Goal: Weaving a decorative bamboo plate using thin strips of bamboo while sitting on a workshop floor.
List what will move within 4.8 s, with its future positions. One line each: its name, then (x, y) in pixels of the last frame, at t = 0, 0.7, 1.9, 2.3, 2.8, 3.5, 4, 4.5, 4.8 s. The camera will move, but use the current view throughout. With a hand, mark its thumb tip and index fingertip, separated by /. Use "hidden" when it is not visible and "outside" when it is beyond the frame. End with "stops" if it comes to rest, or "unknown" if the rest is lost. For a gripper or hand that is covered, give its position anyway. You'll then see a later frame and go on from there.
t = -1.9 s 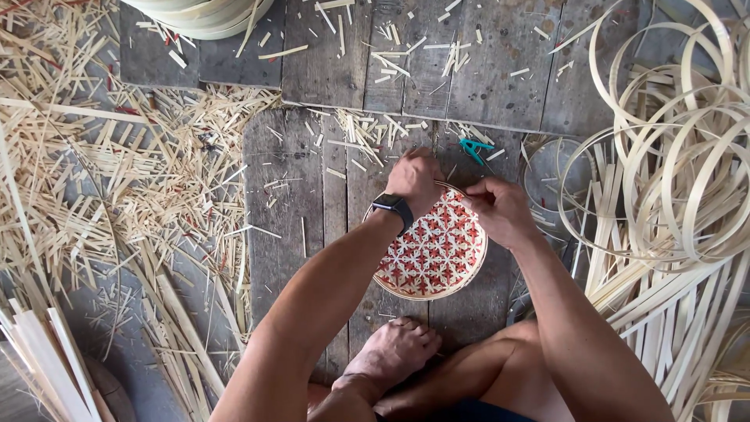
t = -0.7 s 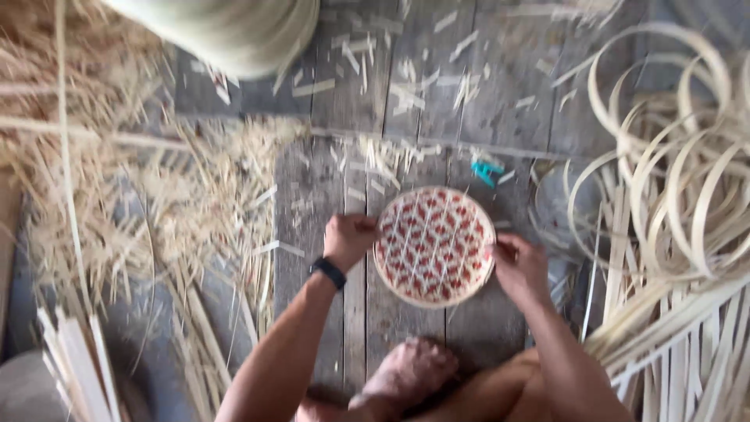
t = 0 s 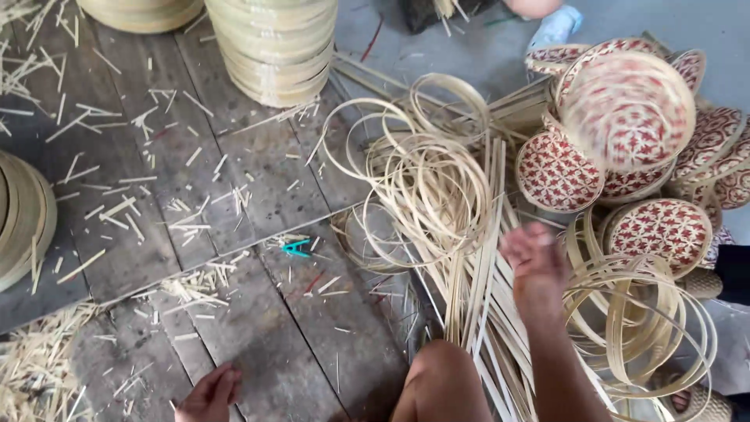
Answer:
red and cream woven bamboo plate: (629, 111) (605, 147) (605, 147) (605, 147) (605, 147) (605, 147) (605, 147) hidden hidden
red and cream woven bamboo plate: hidden hidden outside outside outside (261, 397) (259, 400) (269, 413) (283, 400)
left hand: (228, 371)/(229, 364) outside outside outside outside outside outside outside/(187, 394) outside/(202, 401)
right hand: (538, 234)/(529, 231) (352, 377)/(360, 385) (326, 375)/(348, 385) (327, 319)/(327, 311) (262, 7)/(259, 6) outside (439, 251)/(444, 251) (371, 421)/(354, 415) (361, 388)/(334, 362)

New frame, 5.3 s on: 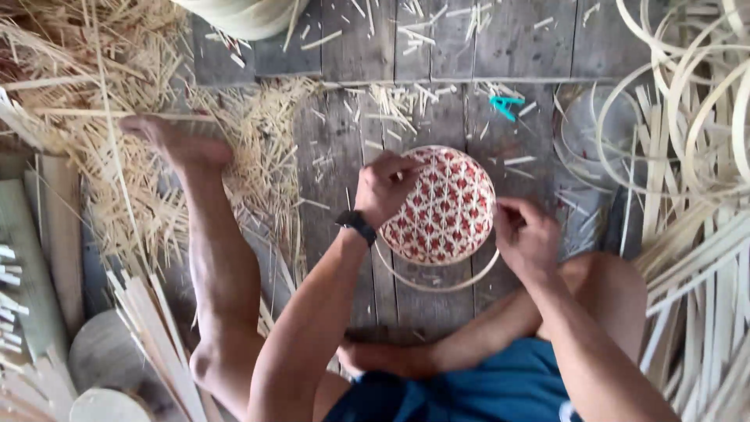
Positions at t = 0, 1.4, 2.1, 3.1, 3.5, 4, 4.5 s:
red and cream woven bamboo plate: (436, 205) (427, 226) (417, 223) (431, 240) (431, 235) (429, 237) (430, 228)
thin bamboo strip hoop: (437, 223) (427, 231) (418, 226) (431, 242) (432, 237) (430, 238) (432, 228)
teal plastic clip: (505, 107) (483, 127) (375, 203) stops
left hand: (416, 183)/(414, 174) (403, 173)/(407, 164) (402, 174)/(403, 156) (409, 295)/(406, 286) (408, 290)/(406, 282) (403, 295)/(403, 283) (416, 282)/(410, 274)
right hand: (494, 218)/(497, 212) (490, 141)/(495, 119) (436, 227)/(436, 202) (457, 297)/(460, 292) (460, 288)/(456, 282) (473, 285)/(461, 286) (467, 275)/(463, 277)

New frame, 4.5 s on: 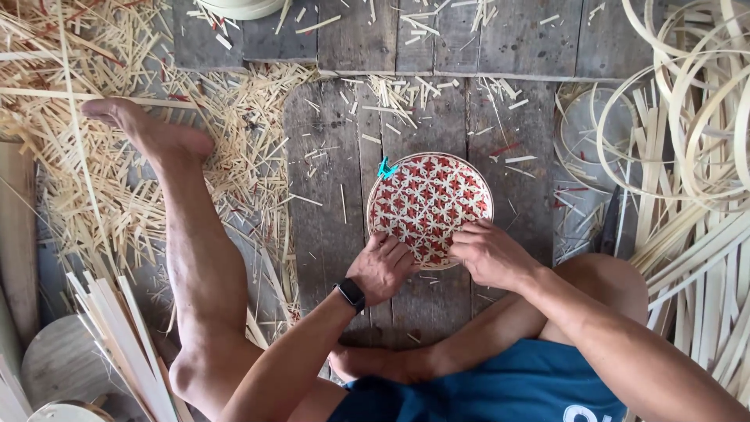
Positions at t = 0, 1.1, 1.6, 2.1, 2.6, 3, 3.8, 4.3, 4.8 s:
teal plastic clip: (387, 170) (387, 170) (387, 170) (387, 170) (387, 170) (387, 170) (387, 170) (387, 170) (362, 215)
left hand: (413, 267)/(407, 258) (417, 270)/(406, 255) (420, 272)/(414, 252) (421, 267)/(410, 250) (424, 268)/(410, 251) (424, 277)/(409, 262) stops
right hand: (465, 259)/(462, 261) (407, 160)/(415, 141) (390, 168)/(409, 158) (425, 159)/(437, 147) (458, 157)/(470, 158) (474, 194)/(486, 197) (454, 274)/(448, 273) (467, 274)/(460, 275) (383, 188)/(377, 202)

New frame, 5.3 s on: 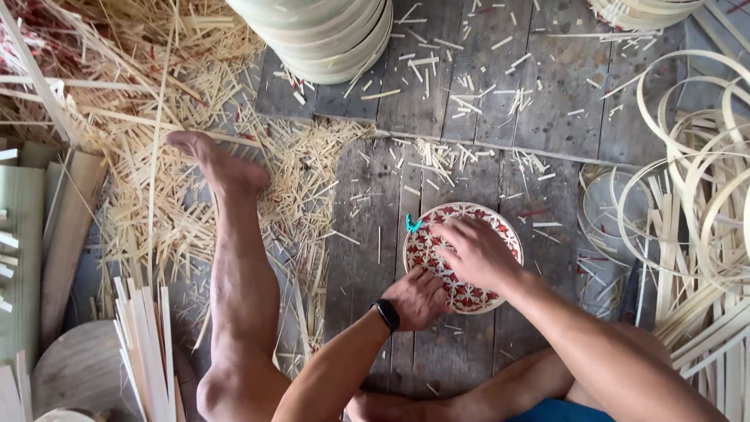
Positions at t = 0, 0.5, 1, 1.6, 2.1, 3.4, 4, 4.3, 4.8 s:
red and cream woven bamboo plate: (463, 258) (462, 249) (464, 242) (462, 241) (459, 233) (456, 233) (457, 233) (454, 233) (468, 239)
thin bamboo strip hoop: (463, 258) (462, 249) (464, 242) (462, 241) (459, 233) (456, 233) (457, 233) (454, 233) (468, 239)
left hand: (447, 311)/(433, 299) (443, 302)/(435, 292) (444, 302)/(441, 292) (443, 294)/(439, 283) (434, 291)/(440, 284) (415, 271)/(437, 261) (417, 279)/(434, 269) (420, 278)/(434, 272) (443, 291)/(446, 280)
right hand: (440, 252)/(435, 232) (469, 311)/(465, 306) (487, 302)/(469, 295) (472, 297)/(471, 289) (464, 303)/(462, 294) (457, 272)/(460, 269) (464, 280)/(461, 275) (467, 295)/(459, 290) (477, 297)/(472, 291)

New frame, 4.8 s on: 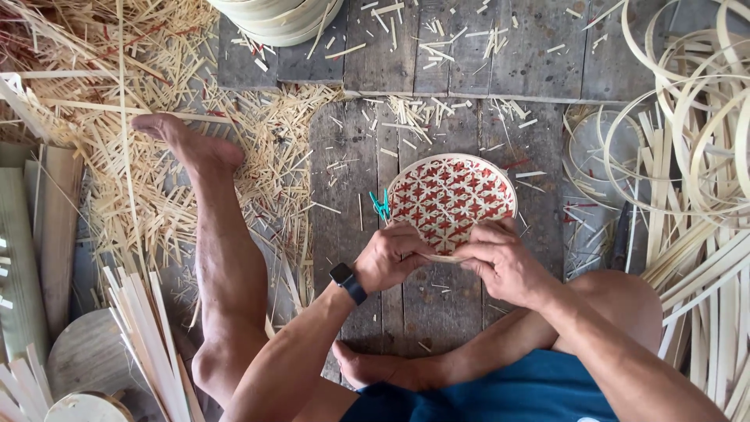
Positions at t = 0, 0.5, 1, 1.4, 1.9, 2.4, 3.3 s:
red and cream woven bamboo plate: (451, 206) (449, 219) (445, 221) (434, 232) (436, 215) (435, 222) (438, 241)
thin bamboo strip hoop: (451, 206) (449, 219) (445, 221) (434, 232) (436, 215) (435, 222) (438, 241)
left hand: (429, 263)/(431, 251) (435, 259)/(429, 246) (424, 259)/(416, 254) (430, 266)/(423, 252) (434, 283)/(430, 272) (430, 282)/(422, 276) (404, 204)/(407, 188)
right hand: (464, 266)/(459, 260) (465, 257)/(464, 243) (460, 267)/(461, 255) (457, 262)/(456, 248) (456, 275)/(460, 273) (445, 284)/(447, 279) (453, 213)/(463, 173)

